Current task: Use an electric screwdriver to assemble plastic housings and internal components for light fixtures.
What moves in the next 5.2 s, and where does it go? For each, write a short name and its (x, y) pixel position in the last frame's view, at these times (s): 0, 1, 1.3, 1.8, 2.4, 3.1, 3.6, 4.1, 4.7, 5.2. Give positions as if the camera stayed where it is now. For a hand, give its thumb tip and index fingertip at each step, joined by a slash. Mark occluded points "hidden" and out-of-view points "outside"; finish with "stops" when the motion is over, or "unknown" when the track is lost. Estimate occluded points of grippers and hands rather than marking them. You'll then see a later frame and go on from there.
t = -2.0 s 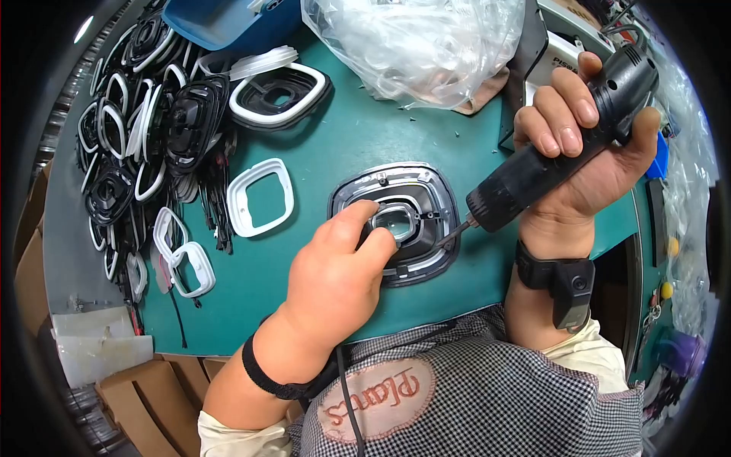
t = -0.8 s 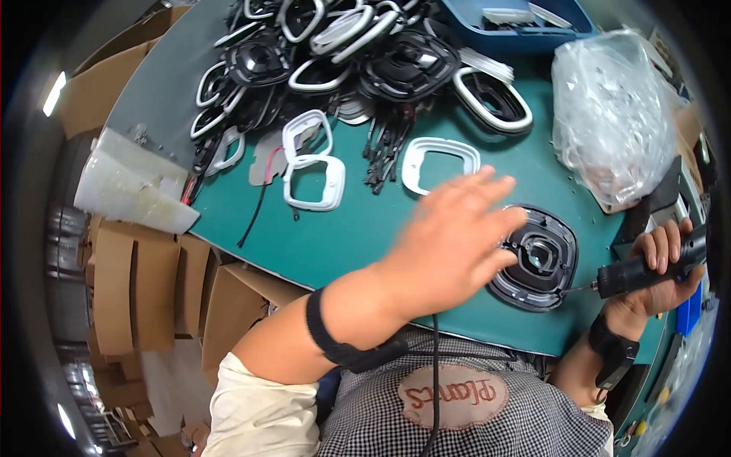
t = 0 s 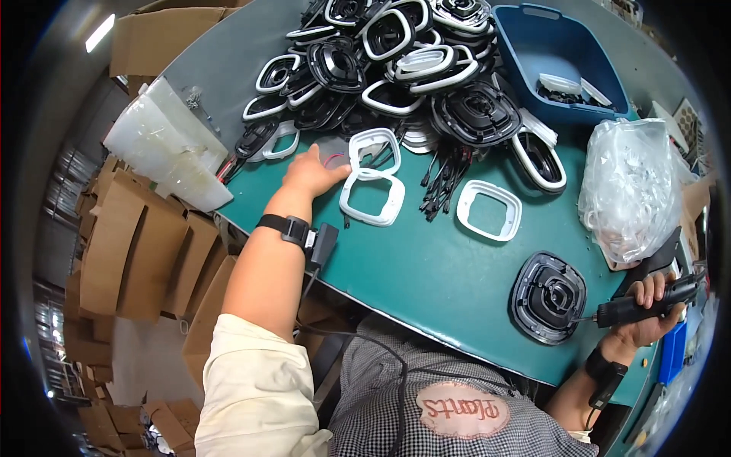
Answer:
black electric screwdriver: (649, 300) (667, 353) hidden (685, 361) (691, 335) (669, 342) (661, 338) (657, 339) (663, 331) (665, 341)
white LED board with wires: (332, 154) (476, 205) (526, 255) (534, 255) (519, 250) (554, 293) (518, 232) (468, 288) (476, 261) (476, 261)
left hand: (345, 170)/(311, 145) (469, 254)/(446, 165) (500, 304)/(529, 231) (515, 316)/(522, 227) (505, 309)/(501, 219) (518, 325)/(566, 275) (491, 266)/(517, 204) (444, 321)/(471, 279) (422, 218)/(431, 202) (516, 246)/(521, 222)

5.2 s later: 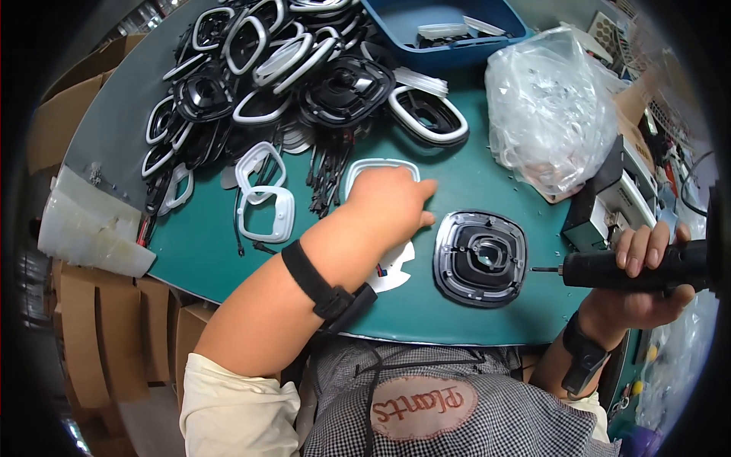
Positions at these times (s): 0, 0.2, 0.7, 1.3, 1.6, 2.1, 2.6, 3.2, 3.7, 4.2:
black electric screwdriver: (640, 268) (645, 274) (649, 280) (645, 276) (638, 269) (623, 248) (626, 251) (617, 254) (648, 290) (650, 298)
white square plastic ring: (382, 182) (386, 171) (499, 252) (494, 252) (488, 254) stops
left hand: (425, 214)/(424, 187) (404, 186)/(397, 179) (478, 242)/(478, 233) (471, 280)/(485, 222) (460, 284)/(480, 222) unknown
right hand: (687, 305)/(680, 216) (689, 319)/(687, 226) (688, 332)/(689, 241) (685, 317)/(681, 235) (681, 312)/(675, 223) (663, 302)/(650, 201) (674, 307)/(663, 202) (629, 261)/(630, 212) (690, 347)/(699, 253) (692, 350)/(701, 264)

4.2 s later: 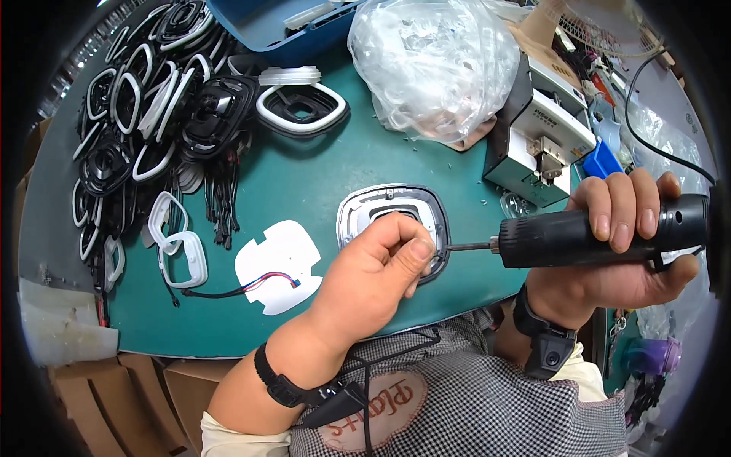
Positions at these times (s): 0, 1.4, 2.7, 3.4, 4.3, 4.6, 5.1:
black electric screwdriver: (608, 233) (522, 159) (638, 162) (577, 181) (374, 181) (389, 173) (458, 162)
left hand: (433, 247)/(434, 254) (386, 268)/(374, 207) (376, 273)/(365, 209) (375, 272)/(365, 202) (382, 266)/(364, 208) (383, 266)/(364, 209) (383, 265)/(363, 203)
right hand: (685, 284)/(671, 173) (555, 189)/(494, 84) (672, 153)/(655, 129) (665, 197)/(602, 98) (416, 213)/(349, 80) (393, 206)/(358, 93) (475, 173)/(453, 97)

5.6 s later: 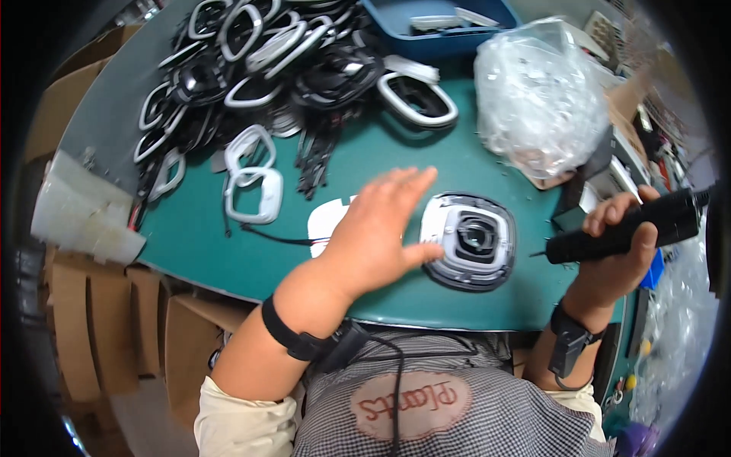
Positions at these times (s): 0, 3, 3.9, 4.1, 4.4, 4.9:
black electric screwdriver: (623, 230) hidden hidden hidden (580, 214) (589, 222)
left hand: (423, 248)/(423, 174) (295, 252)/(261, 221) (295, 250)/(266, 222) (294, 248)/(268, 223) (292, 247)/(267, 222) (296, 253)/(273, 230)
right hand: (654, 231)/(637, 181) (591, 227)/(593, 196) (583, 217)/(585, 203) (578, 211)/(582, 198) (576, 198)/(582, 191) (577, 207)/(581, 199)

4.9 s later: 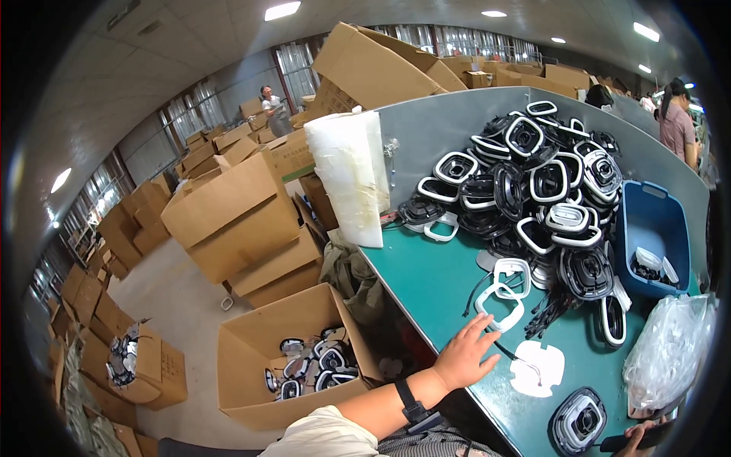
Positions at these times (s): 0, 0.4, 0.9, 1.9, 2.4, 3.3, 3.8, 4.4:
black electric screwdriver: (640, 439) (645, 434) (645, 439) hidden hidden hidden (650, 435) (655, 421)
white LED board with wires: (537, 369) (537, 369) (538, 364) (570, 365) (568, 370) (577, 394) (585, 420) (584, 418)
left hand: (496, 356)/(498, 332) (500, 354)/(509, 325) (521, 391)/(539, 340) (558, 403)/(569, 334) (554, 408)/(570, 340) (554, 421)/(595, 364) (561, 440)/(609, 394) (562, 440)/(609, 394)
right hand: (641, 426)/(646, 423) (645, 420)/(666, 412) unknown

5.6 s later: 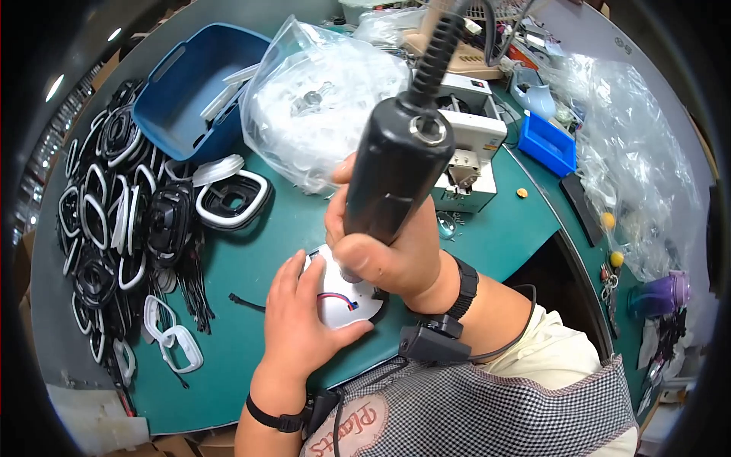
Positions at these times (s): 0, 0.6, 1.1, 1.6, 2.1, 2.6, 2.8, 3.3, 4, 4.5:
black electric screwdriver: (388, 183) (553, 135) (512, 166) (359, 268) (342, 268) (337, 256) (335, 255) (338, 249) (288, 253) (310, 244)
left hand: (359, 327)/(321, 261) (354, 331)/(323, 263) (359, 333)/(301, 253) (350, 338)/(291, 267) (350, 340)/(304, 313) (341, 339)/(302, 314) (340, 339)/(299, 314) (339, 342)/(298, 314) (337, 333)/(300, 311) (338, 331)/(303, 311)
right hand: (330, 254)/(339, 167) (562, 112)/(557, 86) (570, 139)/(510, 85) (455, 325)/(348, 154) (368, 322)/(344, 162) (352, 310)/(350, 159) (349, 309)/(349, 163) (362, 308)/(352, 153) (309, 316)/(281, 172) (319, 283)/(307, 164)

